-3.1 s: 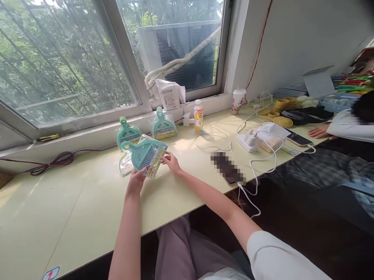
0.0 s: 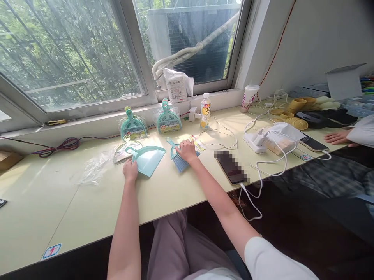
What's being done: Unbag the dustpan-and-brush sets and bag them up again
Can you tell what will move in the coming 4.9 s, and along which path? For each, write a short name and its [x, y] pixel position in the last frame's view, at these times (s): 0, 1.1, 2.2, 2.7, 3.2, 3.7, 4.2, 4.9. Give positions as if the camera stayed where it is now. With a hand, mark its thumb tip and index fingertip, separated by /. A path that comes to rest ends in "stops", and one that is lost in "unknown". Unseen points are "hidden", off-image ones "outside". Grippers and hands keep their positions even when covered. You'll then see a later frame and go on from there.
teal dustpan: hidden [161, 171] [166, 173] [164, 167] [152, 155] [149, 154] [156, 158] [153, 152]
teal hand brush: [178, 157] [175, 162] [166, 171] [164, 165] [153, 156] [149, 155] [156, 159] [154, 152]
colourful label card: [193, 142] [193, 142] [193, 142] [193, 142] [178, 146] [181, 147] [163, 166] [157, 155]
right hand: [176, 147]/[180, 148] [170, 154]/[173, 154] [164, 159]/[165, 161] [165, 152]/[165, 154] [182, 150]/[178, 150] [184, 149]/[184, 145] [165, 162]/[164, 160] [160, 156]/[166, 145]

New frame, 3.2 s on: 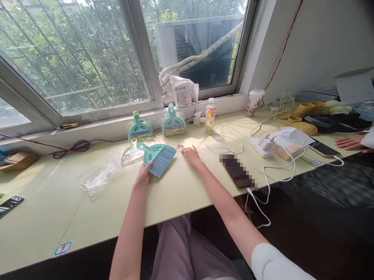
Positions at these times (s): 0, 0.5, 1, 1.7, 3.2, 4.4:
teal dustpan: [158, 158] [155, 156] [163, 160] [160, 155] [175, 147] [170, 152]
teal hand brush: [159, 159] [155, 157] [162, 162] [160, 155] [176, 146] [171, 152]
colourful label card: [184, 149] [186, 150] [170, 169] [165, 158] [178, 149] [174, 155]
clear plastic bag: [98, 178] [98, 178] [98, 178] [98, 178] [120, 171] [136, 166]
left hand: [153, 160]/[153, 159] [151, 160]/[150, 159] [159, 161]/[159, 158] [160, 163]/[157, 155] [131, 169]/[135, 166] [146, 167]/[147, 165]
right hand: [187, 153]/[183, 153] [190, 152]/[190, 148] [171, 165]/[170, 163] [167, 159]/[172, 148] [182, 149]/[184, 147] [178, 153]/[178, 150]

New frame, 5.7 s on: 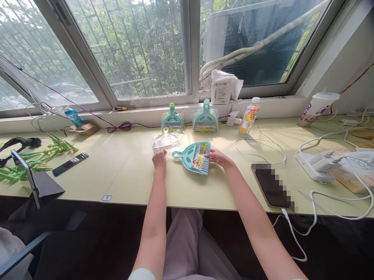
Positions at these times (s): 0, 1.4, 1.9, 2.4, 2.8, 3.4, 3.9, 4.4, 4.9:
teal dustpan: [195, 157] [190, 150] [195, 145] [191, 147] [192, 144] [195, 142] [196, 141] [195, 140] [196, 143]
teal hand brush: [195, 157] [191, 150] [195, 144] [191, 146] [192, 143] [195, 141] [196, 140] [195, 140] [196, 142]
colourful label card: [201, 157] [194, 153] [198, 147] [194, 150] [195, 147] [198, 145] stops
clear plastic bag: [165, 144] [170, 137] [185, 133] [189, 135] [190, 134] [192, 134] [195, 135] [194, 135] [195, 138]
left hand: [165, 153]/[167, 152] [171, 145]/[172, 141] [175, 148]/[180, 145] [183, 149]/[187, 147] [178, 145]/[187, 144] [182, 146]/[187, 144] [193, 151]/[187, 145] [187, 149]/[176, 142] [188, 153]/[190, 143]
right hand: [204, 157]/[202, 153] [196, 152]/[198, 149] [201, 149]/[203, 146] [197, 149]/[199, 148] [198, 148]/[200, 146] stops

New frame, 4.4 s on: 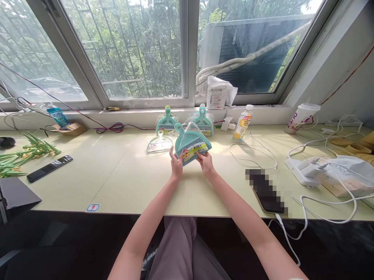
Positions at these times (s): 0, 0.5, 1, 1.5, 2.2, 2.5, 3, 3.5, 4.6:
clear plastic bag: [191, 139] [192, 143] [190, 146] [190, 147] [188, 151] [189, 151] [194, 150] [192, 150] [190, 151]
left hand: [183, 153]/[172, 146] [184, 157]/[186, 147] [193, 159]/[195, 153] [187, 158]/[191, 148] [179, 150]/[176, 147] [184, 154]/[188, 151] [183, 152]/[184, 149] [186, 157]/[183, 150] [184, 159]/[184, 155]

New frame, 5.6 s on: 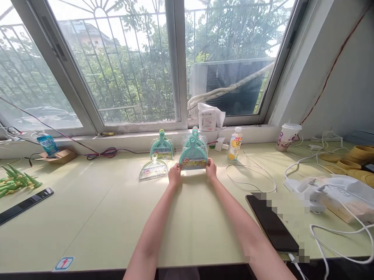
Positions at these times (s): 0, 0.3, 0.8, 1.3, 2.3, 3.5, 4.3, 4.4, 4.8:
teal dustpan: [193, 154] [194, 147] [193, 145] [195, 144] [197, 146] stops
teal hand brush: [193, 154] [194, 147] [193, 145] [195, 144] [197, 146] stops
colourful label card: [193, 163] [194, 155] [193, 151] [195, 150] [197, 153] stops
clear plastic bag: [193, 156] [194, 148] [193, 146] [195, 144] [197, 147] stops
light green dustpan: [153, 169] [153, 169] [153, 169] [153, 169] [153, 169] [159, 168] [188, 179] [186, 175] [185, 173]
green brush with grey bristles: [153, 167] [153, 167] [153, 167] [153, 167] [153, 167] [160, 166] [189, 180] [186, 175] [185, 173]
colourful label card: [154, 173] [154, 173] [154, 173] [154, 173] [154, 173] [162, 172] [191, 191] [189, 186] [191, 180]
clear plastic bag: [153, 170] [153, 170] [153, 170] [153, 170] [153, 170] [159, 168] [188, 186] [186, 180] [186, 177]
left hand: [182, 166]/[182, 167] [182, 156]/[183, 156] [183, 153]/[183, 153] [184, 153]/[182, 151] [138, 175]/[134, 169] [159, 177]/[159, 173] [183, 175]/[182, 173] [181, 174]/[179, 172] [175, 175]/[177, 172]
right hand: [204, 163]/[204, 160] [205, 157]/[205, 155] [205, 152]/[206, 151] [206, 152]/[207, 152] [204, 180]/[207, 176] [203, 178]/[201, 176] [200, 177]/[201, 168] [196, 180]/[196, 176] [197, 177]/[198, 179]

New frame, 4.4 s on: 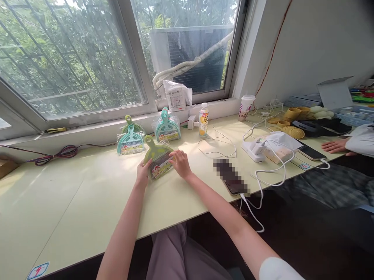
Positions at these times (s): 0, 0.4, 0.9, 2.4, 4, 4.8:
light green dustpan: [159, 159] [158, 157] [162, 156] [165, 156] [162, 169] [157, 173]
green brush with grey bristles: [160, 159] [158, 157] [163, 156] [166, 155] [185, 160] [190, 167]
colourful label card: [162, 168] [164, 161] [168, 161] [171, 159] [212, 146] [212, 146]
clear plastic bag: [160, 163] [159, 161] [161, 159] [112, 178] [107, 180] [107, 180]
left hand: [153, 159]/[152, 157] [148, 161]/[150, 158] [149, 161]/[155, 161] [128, 161]/[124, 156] [151, 161]/[155, 162] [144, 167]/[144, 172]
right hand: [169, 160]/[169, 158] [170, 158]/[172, 160] [171, 158]/[176, 154] [174, 156]/[177, 153] [182, 150]/[180, 156] [184, 160]/[186, 160]

